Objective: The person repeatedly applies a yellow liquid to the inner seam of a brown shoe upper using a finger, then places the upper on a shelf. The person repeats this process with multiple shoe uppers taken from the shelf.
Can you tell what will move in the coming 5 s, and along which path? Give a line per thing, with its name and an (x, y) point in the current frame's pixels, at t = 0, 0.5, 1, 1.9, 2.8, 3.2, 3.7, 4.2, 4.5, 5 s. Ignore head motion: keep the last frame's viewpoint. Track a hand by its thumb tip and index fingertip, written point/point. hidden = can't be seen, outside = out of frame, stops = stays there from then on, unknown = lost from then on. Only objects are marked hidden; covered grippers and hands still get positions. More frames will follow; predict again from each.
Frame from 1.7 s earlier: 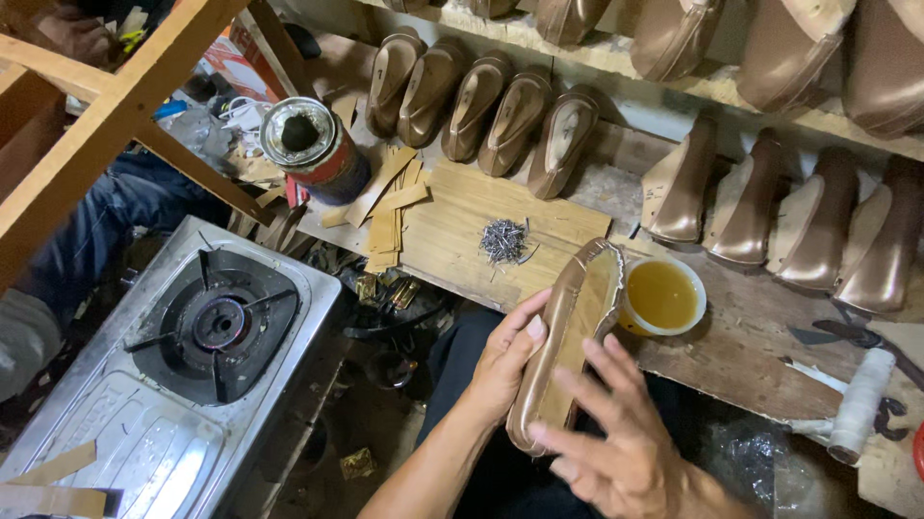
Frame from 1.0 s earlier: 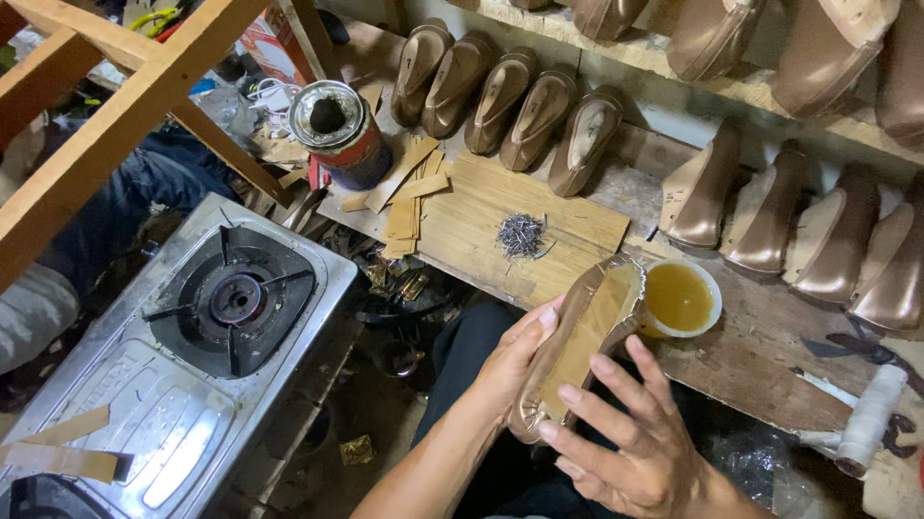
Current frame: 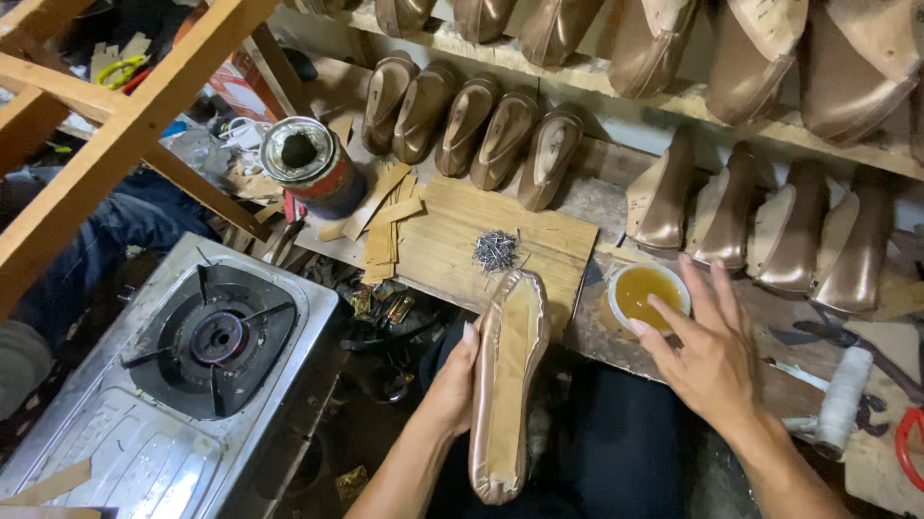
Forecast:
bronze shoe upper on a last: (508, 383) (537, 406) (537, 411) (539, 407) (509, 393) (525, 363) (553, 351) (551, 352) (552, 360) (551, 361)
left hand: (468, 324)/(506, 303) (513, 373)/(545, 326) (528, 396)/(550, 343) (525, 388)/(545, 339) (433, 355)/(511, 344) (483, 353)/(512, 317) (522, 345)/(539, 305) (519, 341)/(538, 309) (523, 339)/(546, 313) (509, 334)/(543, 313)
right hand: (638, 334)/(653, 309) (563, 392)/(560, 347) (591, 364)/(582, 332) (586, 364)/(575, 336) (630, 342)/(635, 300) (635, 333)/(649, 329) (544, 434)/(528, 394) (543, 459)/(521, 424) stops

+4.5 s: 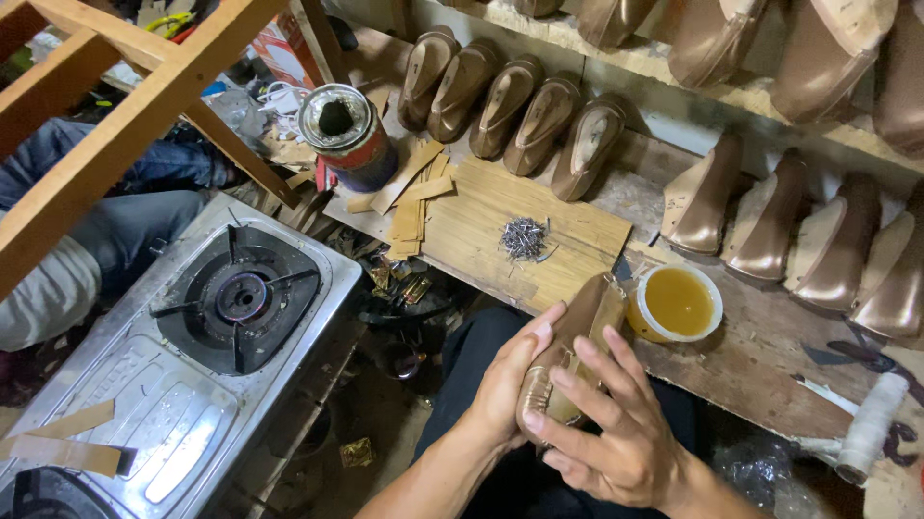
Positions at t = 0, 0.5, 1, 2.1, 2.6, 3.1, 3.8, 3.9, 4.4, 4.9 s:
bronze shoe upper on a last: (569, 353) (567, 354) (561, 350) (533, 351) (521, 372) (544, 391) (567, 373) (567, 366) (561, 360) (557, 391)
left hand: (542, 329)/(567, 306) (528, 323)/(563, 306) (518, 321)/(554, 298) (495, 341)/(521, 301) (487, 361)/(513, 309) (514, 370)/(544, 325) (535, 362)/(552, 315) (537, 357)/(551, 312) (530, 352)/(541, 306) (524, 384)/(549, 334)
right hand: (552, 453)/(532, 419) (546, 453)/(532, 418) (561, 457)/(539, 417) (621, 368)/(620, 336) (645, 346)/(670, 311) (605, 391)/(597, 350) (573, 424)/(564, 380) (567, 430)/(557, 388) (554, 446)/(542, 417) (577, 419)/(563, 390)

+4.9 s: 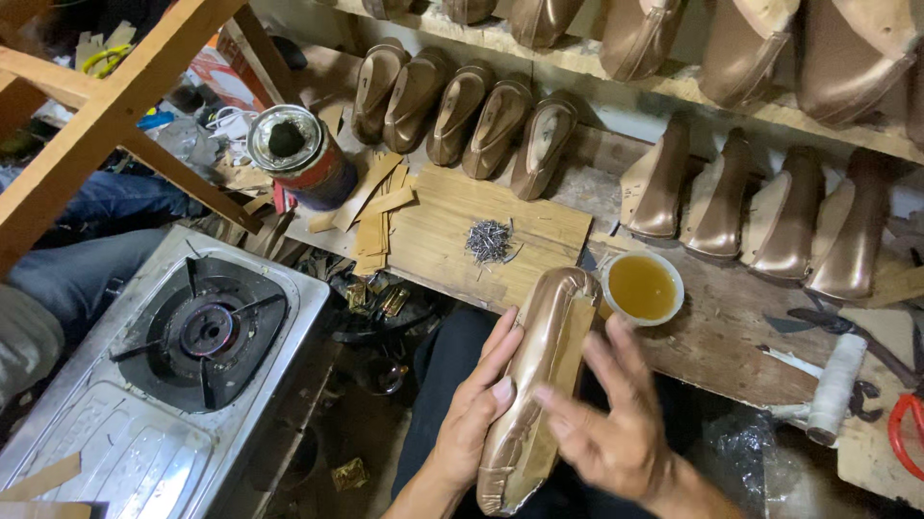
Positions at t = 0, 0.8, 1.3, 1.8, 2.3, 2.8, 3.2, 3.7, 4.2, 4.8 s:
bronze shoe upper on a last: (537, 389) (517, 402) (491, 399) (513, 394) (513, 397) (505, 393) (489, 393) (524, 398) (527, 362) (546, 342)
left hand: (504, 386)/(524, 333) (487, 397)/(515, 349) (447, 387)/(484, 347) (473, 404)/(508, 359) (482, 398)/(510, 354) (470, 380)/(504, 342) (449, 377)/(487, 342) (486, 375)/(531, 332) (489, 345)/(513, 308) (517, 322)/(527, 289)
right hand: (558, 415)/(541, 388) (588, 349)/(588, 332) (624, 322)/(643, 312) (569, 353)/(559, 315) (563, 358)/(553, 333) (567, 359)/(565, 332) (616, 320)/(631, 292) (616, 359)/(580, 334) (576, 409)/(548, 368) (550, 427)/(534, 380)

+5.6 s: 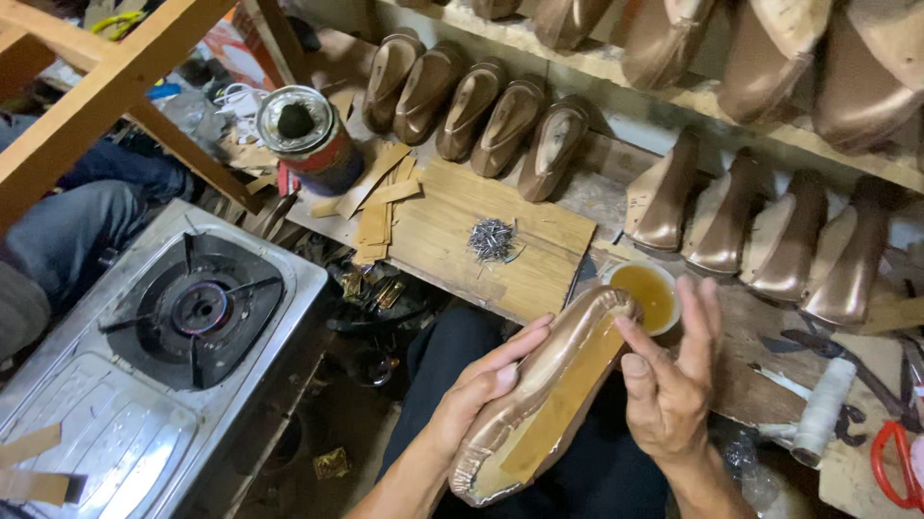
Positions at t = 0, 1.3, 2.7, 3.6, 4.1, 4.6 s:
bronze shoe upper on a last: (541, 396) (459, 368) (604, 190) (618, 176) stops
left hand: (510, 368)/(547, 329) (410, 335)/(464, 347) (580, 175)/(588, 160) (572, 188)/(563, 168) (550, 248)/(548, 221) (545, 276)/(546, 249)
right hand: (624, 364)/(611, 322) (578, 442)/(591, 328) (684, 323)/(724, 299) (659, 331)/(677, 313) (653, 332)/(671, 316) (634, 344)/(654, 321)

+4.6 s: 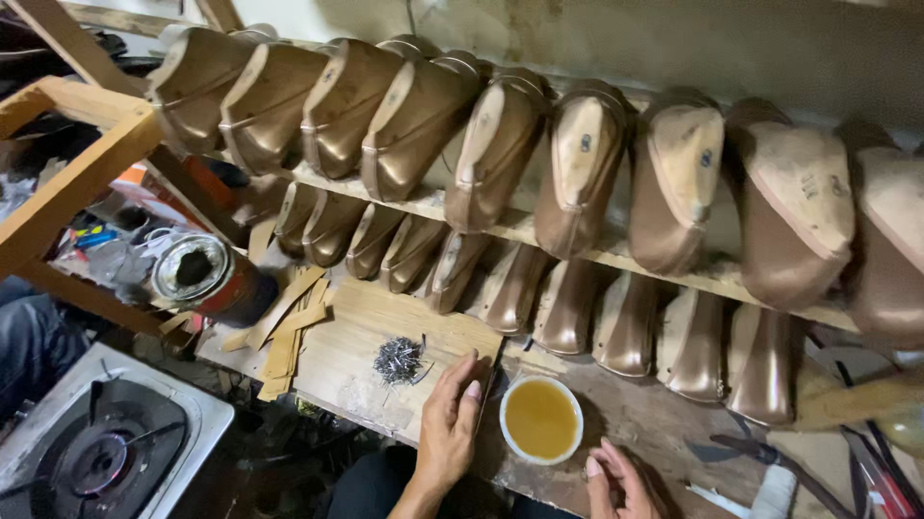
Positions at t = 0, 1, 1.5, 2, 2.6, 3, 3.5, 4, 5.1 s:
bronze shoe upper on a last: (455, 271) (466, 249) (437, 333) (444, 508) outside outside outside outside outside
left hand: (472, 386)/(473, 356) (468, 259)/(454, 247) (392, 371)/(425, 341) (403, 507)/(452, 457) outside/(449, 484) outside/(451, 497) outside/(444, 505) outside outside/(408, 478)
right hand: (583, 450)/(601, 421) (601, 449)/(616, 425) (605, 449)/(621, 422) (531, 460)/(556, 414) outside/(502, 508) outside outside/(469, 515) outside (549, 456)/(563, 422)

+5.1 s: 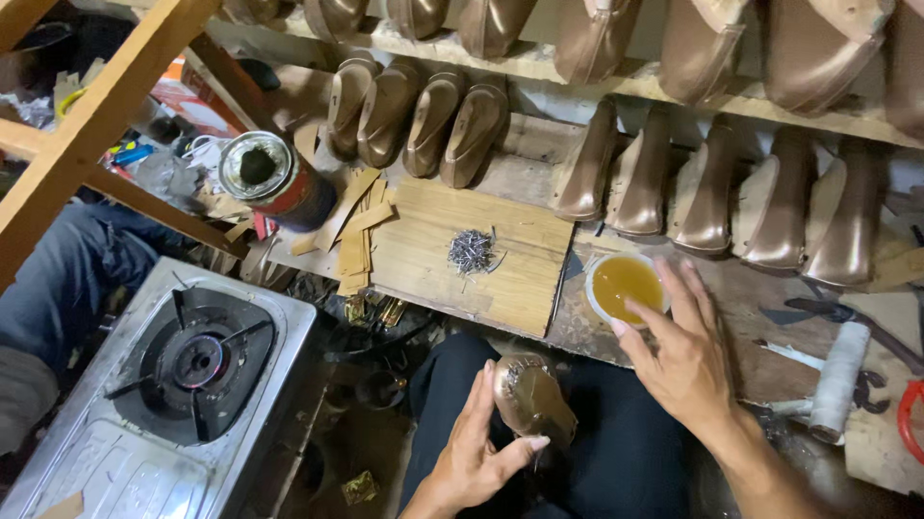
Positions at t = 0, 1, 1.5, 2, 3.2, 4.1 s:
bronze shoe upper on a last: (533, 404) (542, 413) (541, 412) (533, 413) (547, 421) (561, 444)
left hand: (538, 444)/(485, 361) (555, 460)/(514, 394) (551, 461)/(513, 391) (551, 456)/(489, 378) (557, 470)/(507, 397) (566, 497)/(535, 370)
right hand: (621, 332)/(632, 302) (561, 438)/(538, 400) (557, 443)/(539, 406) (629, 333)/(643, 322) (550, 455)/(526, 416) (567, 435)/(542, 413)

